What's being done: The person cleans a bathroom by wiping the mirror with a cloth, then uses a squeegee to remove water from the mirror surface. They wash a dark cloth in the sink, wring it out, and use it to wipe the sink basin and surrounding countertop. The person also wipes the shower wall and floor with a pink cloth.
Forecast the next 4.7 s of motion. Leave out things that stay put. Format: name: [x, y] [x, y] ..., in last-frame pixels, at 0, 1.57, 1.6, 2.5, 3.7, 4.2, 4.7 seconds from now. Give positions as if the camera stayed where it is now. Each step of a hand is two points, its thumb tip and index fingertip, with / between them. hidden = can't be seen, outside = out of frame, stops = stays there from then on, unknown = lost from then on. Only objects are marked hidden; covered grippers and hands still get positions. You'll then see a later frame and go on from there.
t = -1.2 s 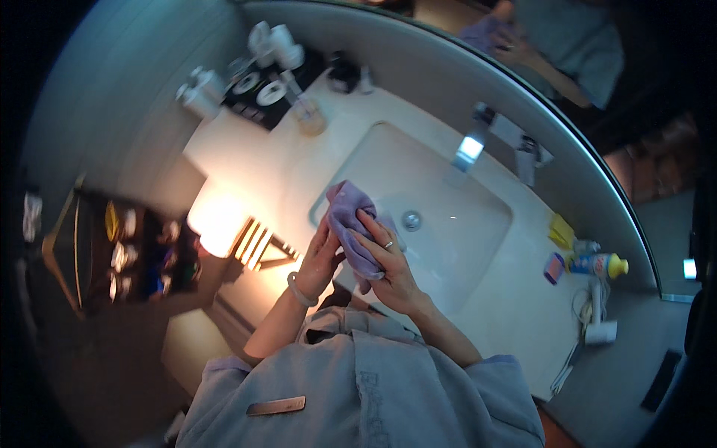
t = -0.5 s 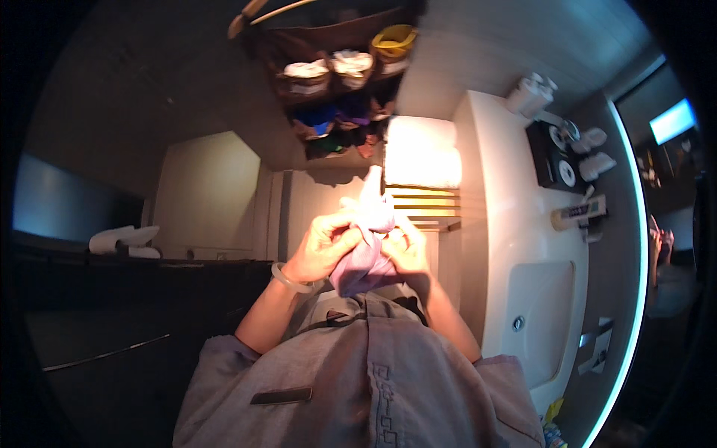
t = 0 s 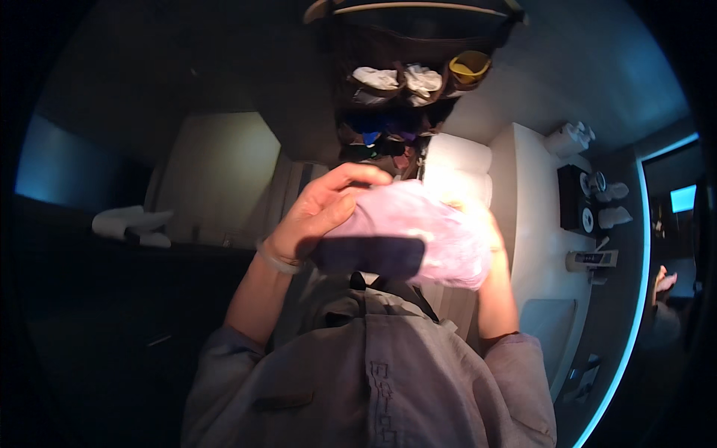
purple cloth: [401, 233] [213, 95] [205, 90] [163, 68] [170, 55] [165, 61] [159, 70]
left hand: [362, 200]/[385, 186] [224, 219]/[225, 228] [218, 211]/[219, 221] [158, 143]/[160, 150] [149, 103]/[154, 104] [141, 109]/[148, 109] [138, 118]/[146, 112]
right hand: [437, 207]/[425, 212] [210, 81]/[206, 85] [205, 79]/[201, 83] [162, 62]/[160, 66] [164, 58]/[163, 61] [161, 64]/[160, 67] [158, 68]/[157, 72]

